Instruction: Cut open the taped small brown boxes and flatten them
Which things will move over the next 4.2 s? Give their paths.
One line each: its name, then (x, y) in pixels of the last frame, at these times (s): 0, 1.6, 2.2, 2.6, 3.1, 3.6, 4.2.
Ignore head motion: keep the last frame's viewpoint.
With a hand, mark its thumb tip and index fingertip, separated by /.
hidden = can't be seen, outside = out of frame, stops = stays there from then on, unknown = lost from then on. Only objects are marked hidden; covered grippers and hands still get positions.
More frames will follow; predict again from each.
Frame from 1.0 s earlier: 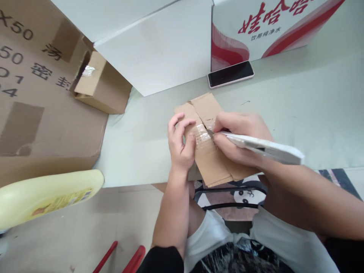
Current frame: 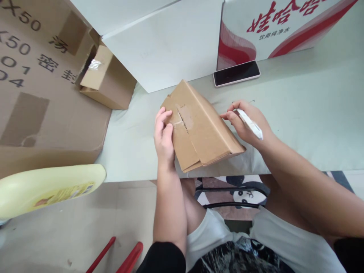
white utility knife: (248, 123) (239, 121) (234, 131) (239, 122) (242, 116) (260, 105) (250, 103)
small brown cardboard box: (198, 127) (196, 127) (196, 126) (197, 123) (206, 124) (207, 109) (196, 104)
left hand: (170, 124)/(171, 114) (165, 119)/(170, 123) (178, 124)/(170, 114) (163, 122)/(160, 116) (174, 128)/(178, 120) (169, 128)/(164, 115) (164, 125)/(165, 123)
right hand: (224, 114)/(227, 115) (217, 121)/(229, 115) (219, 124)/(223, 120) (218, 121)/(229, 115) (225, 119)/(236, 108) (246, 108)/(256, 98) (233, 119)/(228, 108)

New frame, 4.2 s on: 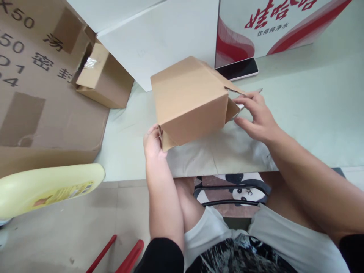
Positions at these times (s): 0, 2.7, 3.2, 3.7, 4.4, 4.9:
small brown cardboard box: (193, 102) (237, 141) (209, 143) (197, 111) hidden outside
right hand: (231, 117)/(226, 106) (273, 104)/(249, 105) (243, 110)/(236, 102) (237, 109)/(230, 108) outside unknown

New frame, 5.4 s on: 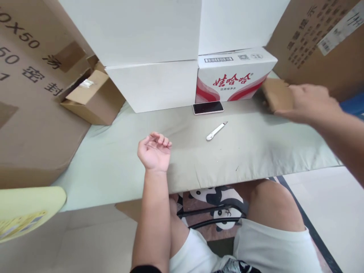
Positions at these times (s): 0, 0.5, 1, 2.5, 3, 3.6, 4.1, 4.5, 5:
small brown cardboard box: (280, 95) (259, 102) stops
small brown cardboard box: (96, 97) (96, 97) (99, 94) (172, 151) (176, 157) (178, 161) (162, 153) (168, 122) (190, 138)
left hand: (148, 134)/(155, 138) (120, 148)/(126, 150) (86, 162)/(93, 163) (144, 140)/(144, 131) (165, 143)/(163, 132) (157, 144)/(166, 138) (130, 143)/(136, 135) (140, 134)/(157, 137) (169, 141)/(172, 161)
right hand: (266, 106)/(286, 89) (169, 140)/(168, 139) (71, 126)/(73, 113) (191, 168)/(182, 160) (195, 180)/(181, 170) (196, 158)/(186, 158) (206, 151)/(191, 143) (226, 156)/(205, 136) (210, 153)/(202, 141)

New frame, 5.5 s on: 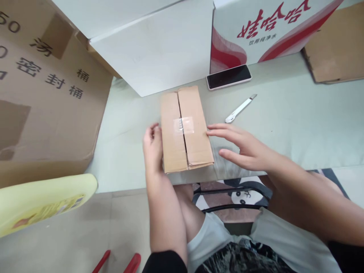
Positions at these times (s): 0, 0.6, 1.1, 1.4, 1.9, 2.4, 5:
white utility knife: (240, 109) (240, 116) (238, 130) (238, 127) (296, 100) (285, 147) (221, 149)
small brown cardboard box: (185, 130) (184, 130) (199, 130) (200, 129) (205, 129) (222, 130) (193, 116)
right hand: (217, 153)/(204, 136) (242, 117)/(236, 113) (243, 123)/(233, 117) (238, 130)/(234, 131) (312, 67)/(290, 95) (236, 129)/(237, 127) (227, 136)/(223, 104)

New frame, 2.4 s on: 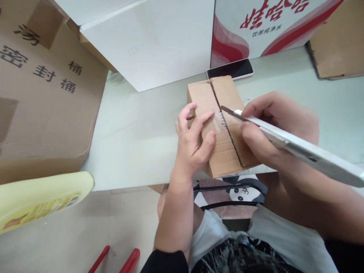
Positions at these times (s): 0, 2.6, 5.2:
white utility knife: (293, 144) (219, 144) (219, 144)
small brown cardboard box: (223, 127) (193, 112) (207, 142)
left hand: (214, 134)/(215, 115) (171, 131)/(171, 125) (140, 117)/(154, 118)
right hand: (238, 125)/(240, 123) (228, 133)/(224, 99) (237, 132)/(228, 107)

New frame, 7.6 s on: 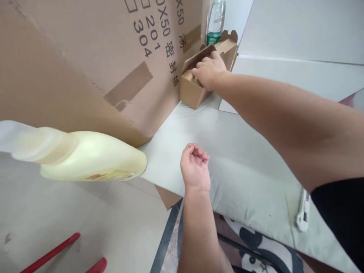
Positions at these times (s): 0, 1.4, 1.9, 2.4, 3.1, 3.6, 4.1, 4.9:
white utility knife: (304, 208) (304, 208) (304, 208) (304, 208) (337, 197) hidden outside outside
small brown cardboard box: (199, 80) (263, 188) (299, 166) (279, 170) (285, 173) (317, 181) (306, 179) (309, 179)
left hand: (193, 146)/(193, 151) (270, 155)/(276, 153) unknown
right hand: (192, 81)/(196, 79) outside outside (338, 192)/(309, 158) (330, 184)/(311, 172) outside outside outside

